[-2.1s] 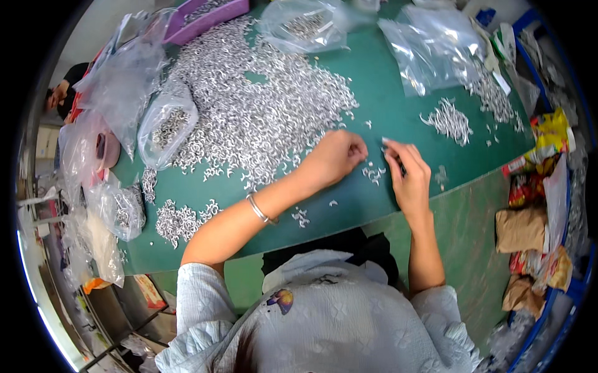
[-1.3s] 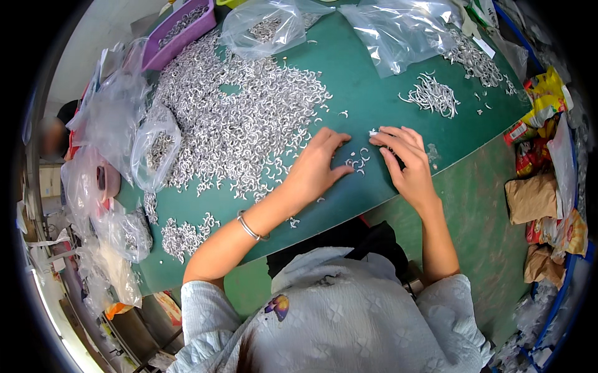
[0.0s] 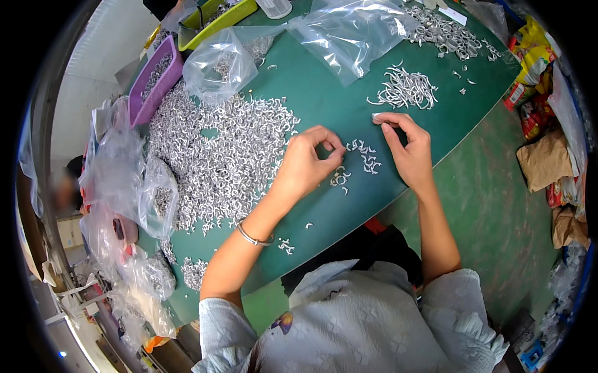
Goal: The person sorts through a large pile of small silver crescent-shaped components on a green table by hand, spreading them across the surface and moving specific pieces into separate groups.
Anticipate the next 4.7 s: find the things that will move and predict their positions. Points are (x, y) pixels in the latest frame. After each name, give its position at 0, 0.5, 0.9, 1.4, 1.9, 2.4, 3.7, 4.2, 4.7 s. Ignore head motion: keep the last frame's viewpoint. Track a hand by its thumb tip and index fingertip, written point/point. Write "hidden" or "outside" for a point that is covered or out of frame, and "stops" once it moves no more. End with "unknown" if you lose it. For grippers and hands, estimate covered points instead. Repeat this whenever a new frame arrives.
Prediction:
small bunch of silver crescent pieces: (339, 178) (339, 178) (334, 184) (330, 205) (328, 211) (348, 242) (200, 294) hidden hidden
small cluster of silver crescent pieces: (285, 246) (285, 246) (285, 246) (285, 246) (285, 246) (285, 246) (285, 246) (285, 246) (297, 233)
left hand: (339, 154)/(337, 151) (320, 160)/(322, 158) (309, 173)/(312, 167) (307, 223)/(311, 216) (354, 224)/(379, 220) (339, 218)/(368, 210) (198, 288)/(199, 275) (224, 269)/(218, 263) (269, 266)/(265, 259)
right hand: (384, 126)/(379, 117) (383, 127)/(377, 117) (346, 204)/(340, 176) (345, 221)/(336, 192) (349, 220)/(332, 196) (356, 247)/(342, 232) (358, 202)/(350, 189) (320, 227)/(309, 208) (303, 230)/(304, 201)

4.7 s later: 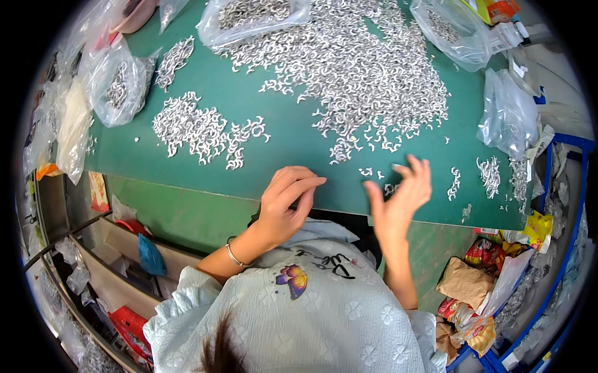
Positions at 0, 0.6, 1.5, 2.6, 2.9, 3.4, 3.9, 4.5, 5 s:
small cluster of silver crescent pieces: (390, 189) (419, 179) hidden hidden hidden hidden hidden hidden hidden
left hand: (306, 186)/(319, 179) (314, 180)/(324, 172) (311, 179)/(322, 170) (344, 190)/(371, 171) (335, 184)/(361, 159) (353, 183)/(387, 155) (357, 207)/(380, 190) (342, 182)/(361, 165) (337, 187)/(356, 170)
right hand: (361, 181)/(395, 165) (400, 169)/(430, 164) (425, 166)/(453, 158) (382, 161)/(405, 129) (385, 156)/(404, 123) (389, 189)/(393, 158) (398, 176)/(406, 150) (396, 193)/(415, 161) (365, 203)/(388, 166)

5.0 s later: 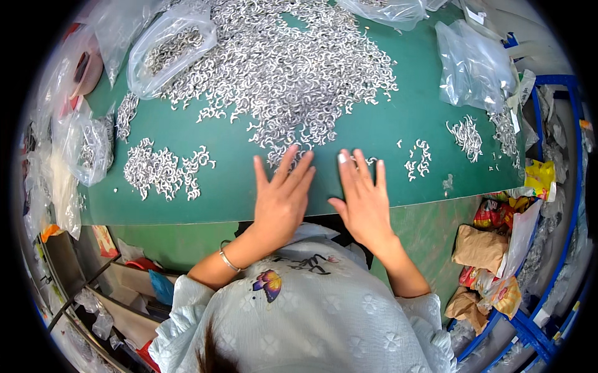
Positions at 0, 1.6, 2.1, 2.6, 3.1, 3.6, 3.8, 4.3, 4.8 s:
left hand: (297, 191)/(311, 170) (311, 201)/(333, 175) (323, 198)/(335, 177) (186, 190)/(187, 171) (124, 191)/(122, 181) (272, 203)/(275, 184) (313, 195)/(323, 175) (303, 186)/(305, 177) (302, 187)/(306, 173)
right hand: (332, 200)/(345, 157) (384, 180)/(394, 148) (360, 174)/(364, 158) (360, 168)/(354, 156) (374, 165)/(368, 157) (348, 191)/(345, 167) (348, 190)/(347, 163) (337, 167)/(337, 135) (340, 184)/(337, 158)

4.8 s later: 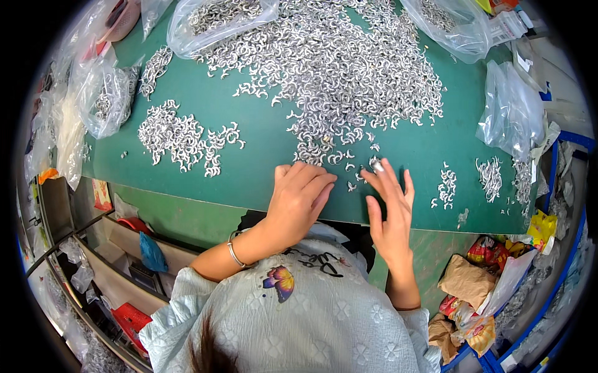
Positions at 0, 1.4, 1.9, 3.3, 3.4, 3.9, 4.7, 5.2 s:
left hand: (328, 190)/(337, 177) (331, 192)/(340, 177) (340, 193)/(352, 176) (352, 212)/(374, 194) (348, 211)/(369, 195) (349, 207)/(357, 188) (334, 206)/(352, 187) (330, 202)/(348, 181)
right hand: (367, 195)/(372, 169) (348, 228)/(360, 197) (337, 226)/(359, 185) (382, 206)/(395, 177) (383, 203)/(391, 175) (395, 207)/(407, 184) (368, 204)/(379, 174) (367, 213)/(380, 178)

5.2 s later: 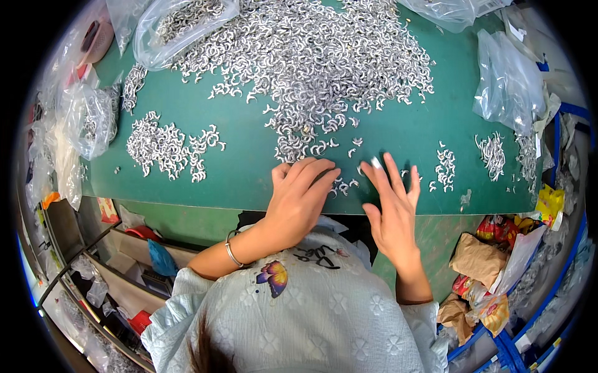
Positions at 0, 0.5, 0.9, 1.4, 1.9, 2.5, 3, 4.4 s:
left hand: (322, 193)/(337, 171) (340, 212)/(358, 192) (340, 212)/(354, 192) (331, 204)/(346, 187) (313, 193)/(326, 178) (303, 192)/(314, 174) (315, 201)/(322, 182) (310, 186)/(320, 169)
right hand: (362, 202)/(371, 164) (360, 202)/(374, 156) (366, 199)/(380, 153) (359, 212)/(383, 163) (388, 192)/(417, 152) (342, 219)/(352, 170) (348, 202)/(353, 160) (367, 197)/(358, 170)

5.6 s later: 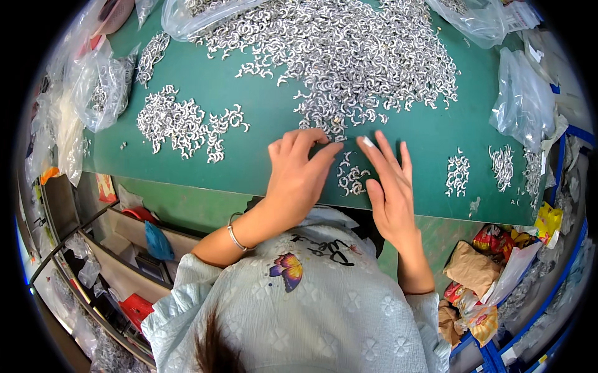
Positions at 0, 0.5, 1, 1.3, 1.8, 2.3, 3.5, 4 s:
left hand: (324, 164)/(335, 146) (335, 167)/(342, 158) (334, 157)/(345, 142) (323, 153)/(332, 135) (317, 137)/(324, 127) (331, 141)/(340, 130) (342, 158)/(361, 141) (341, 168)/(361, 149)
right hand: (362, 181)/(363, 148) (382, 193)/(380, 162) (373, 183)/(377, 154) (393, 184)/(401, 157) (363, 156)/(378, 114) (365, 161)/(376, 125) (406, 175)/(419, 151) (382, 202)/(393, 173)

